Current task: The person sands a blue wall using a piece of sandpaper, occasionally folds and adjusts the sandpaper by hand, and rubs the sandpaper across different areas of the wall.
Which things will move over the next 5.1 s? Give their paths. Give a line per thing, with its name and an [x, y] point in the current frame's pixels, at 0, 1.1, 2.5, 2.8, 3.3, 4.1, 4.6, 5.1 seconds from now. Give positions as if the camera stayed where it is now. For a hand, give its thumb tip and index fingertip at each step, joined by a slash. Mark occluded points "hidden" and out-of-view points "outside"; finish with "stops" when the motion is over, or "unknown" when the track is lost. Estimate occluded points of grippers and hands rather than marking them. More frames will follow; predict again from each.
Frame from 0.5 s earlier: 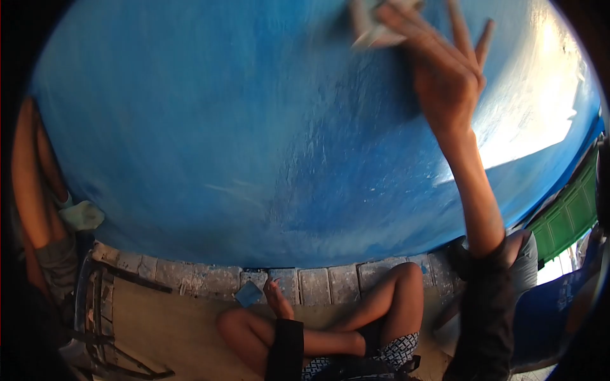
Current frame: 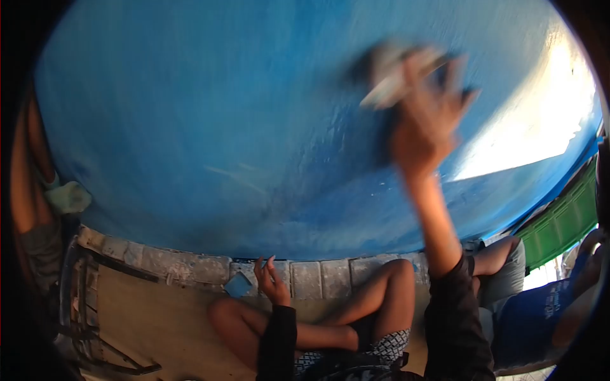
folded piece of sandpaper: [396, 74] [392, 20] [362, 273] [360, 283] [359, 290] [350, 295] [342, 293] [342, 294]
left hand: [272, 266]/[273, 259] [273, 266]/[272, 261] [357, 276]/[353, 270] [350, 283]/[351, 274] [348, 288]/[344, 272] [346, 287]/[325, 264] [340, 283]/[326, 259] [343, 284]/[335, 262]
right hand: [388, 112]/[374, 93] [384, 69]/[362, 49] [377, 265]/[362, 267] [376, 271]/[366, 274] [367, 284]/[356, 281] [358, 290]/[349, 287] [349, 285]/[339, 291] [349, 290]/[335, 288]

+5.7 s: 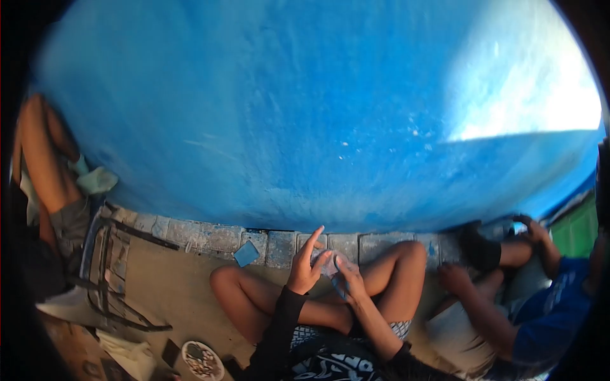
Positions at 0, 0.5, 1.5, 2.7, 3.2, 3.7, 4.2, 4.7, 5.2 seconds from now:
folded piece of sandpaper: [326, 263] [329, 270] [419, 95] [404, 148] [403, 149] [444, 87] [404, 128] [453, 45] [451, 45]
left hand: [328, 254]/[320, 228] [328, 258]/[328, 235] [219, 351]/[204, 345] [217, 380]/[209, 380] outside [202, 355]/[196, 358] [256, 309]/[247, 304] [271, 305]/[266, 298] [280, 345]/[278, 338]
right hand: [340, 261]/[330, 256] [344, 262]/[328, 258] [383, 127]/[397, 94] [364, 168]/[395, 141] [363, 168]/[393, 142] [388, 122]/[421, 89] [374, 156]/[390, 125] [403, 77]/[437, 42] [399, 75]/[433, 40]

